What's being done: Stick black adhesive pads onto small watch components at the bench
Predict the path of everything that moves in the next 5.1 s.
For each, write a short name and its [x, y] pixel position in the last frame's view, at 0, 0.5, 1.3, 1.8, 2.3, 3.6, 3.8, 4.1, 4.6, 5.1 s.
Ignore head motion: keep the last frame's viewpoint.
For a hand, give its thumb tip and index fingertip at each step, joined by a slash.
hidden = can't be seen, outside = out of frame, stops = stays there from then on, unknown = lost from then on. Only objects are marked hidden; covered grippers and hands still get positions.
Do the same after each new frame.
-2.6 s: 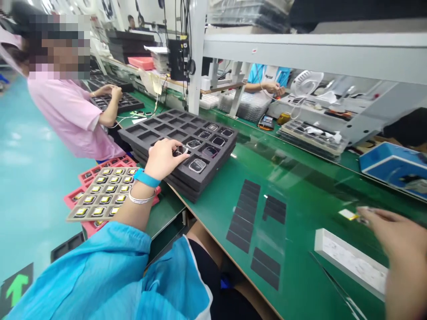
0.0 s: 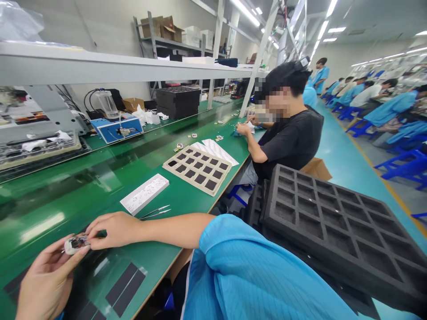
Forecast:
small watch module with yellow-edged battery: [77, 243] [71, 245] [62, 248] hidden hidden [61, 255] [60, 258] [60, 260] [64, 258] [75, 256]
black adhesive pad: hidden hidden hidden hidden hidden hidden hidden hidden [83, 261] [80, 251]
left hand: [90, 253]/[71, 237] [75, 247]/[71, 235] [72, 251]/[66, 237] unknown
right hand: [87, 245]/[89, 244] [127, 192]/[127, 195] [77, 265]/[73, 253] [86, 255]/[83, 251] [89, 254]/[86, 244] [89, 237]/[86, 235] [90, 253]/[86, 260] [90, 255]/[86, 262] [85, 260]/[88, 262] [75, 254]/[89, 243]

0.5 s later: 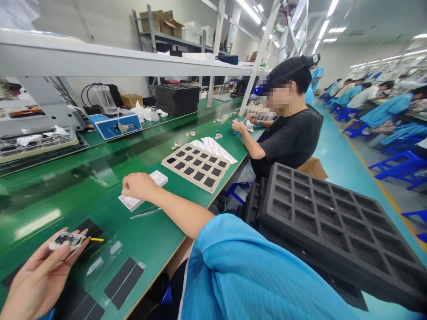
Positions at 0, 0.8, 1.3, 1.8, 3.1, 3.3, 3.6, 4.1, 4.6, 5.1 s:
small watch module with yellow-edged battery: [69, 241] [60, 243] hidden hidden [59, 251] [58, 254] [58, 256] [62, 254] [73, 252] [78, 250]
black adhesive pad: hidden hidden hidden hidden hidden hidden hidden [81, 257] [78, 246] [76, 247]
right hand: [126, 189]/[126, 192] [75, 260]/[71, 249] [84, 250]/[82, 247] [88, 250]/[84, 240] [87, 233]/[84, 231] [88, 250]/[84, 256] [89, 251]/[85, 258] [83, 256]/[86, 258] [73, 249]/[88, 239] [71, 252]/[90, 236]

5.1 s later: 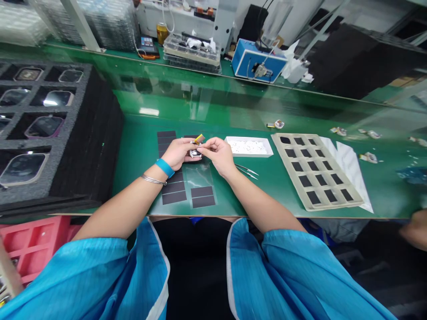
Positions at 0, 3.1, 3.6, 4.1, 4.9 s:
small watch module with yellow-edged battery: [195, 150] hidden hidden [202, 146] [180, 132]

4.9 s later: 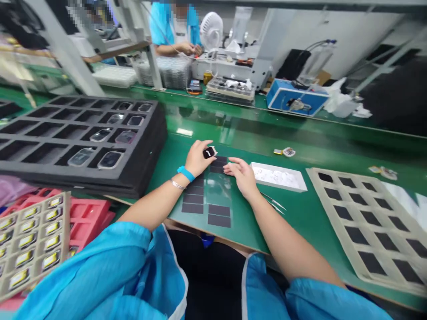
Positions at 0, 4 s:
small watch module with yellow-edged battery: [288, 152] [209, 157]
left hand: [215, 159]/[214, 142] [224, 175]/[220, 157]
right hand: [230, 163]/[229, 160] [220, 171]/[221, 170]

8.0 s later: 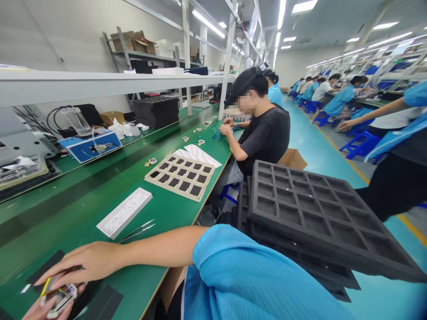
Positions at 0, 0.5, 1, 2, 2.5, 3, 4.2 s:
small watch module with yellow-edged battery: [61, 300] [62, 302] [47, 310] [72, 313] [71, 305] [72, 303] [58, 304]
black adhesive pad: hidden hidden hidden hidden [104, 287] [102, 288] [58, 302]
right hand: [48, 293]/[44, 292] [53, 300]/[48, 281] [62, 265]/[61, 264] [117, 274]/[114, 279] [112, 284]/[108, 289] [109, 285]/[108, 290] [61, 303]/[68, 285]

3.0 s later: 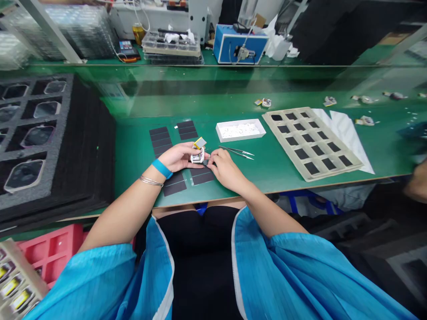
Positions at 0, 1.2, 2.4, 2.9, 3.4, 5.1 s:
small watch module with yellow-edged battery: [197, 155] [191, 148] [191, 147] [190, 140] [193, 138] hidden
small watch module with yellow-edged battery: [266, 103] [266, 103] [266, 103] [266, 103] [266, 103] [236, 106]
black adhesive pad: [206, 163] [193, 147] hidden hidden hidden hidden
left hand: [201, 152]/[203, 149] [195, 145]/[192, 142] [196, 142]/[198, 138] unknown
right hand: [209, 165]/[207, 167] [194, 149]/[199, 143] [195, 143]/[192, 147] [187, 145]/[190, 136] [189, 147]/[187, 133] [237, 85]/[242, 89]

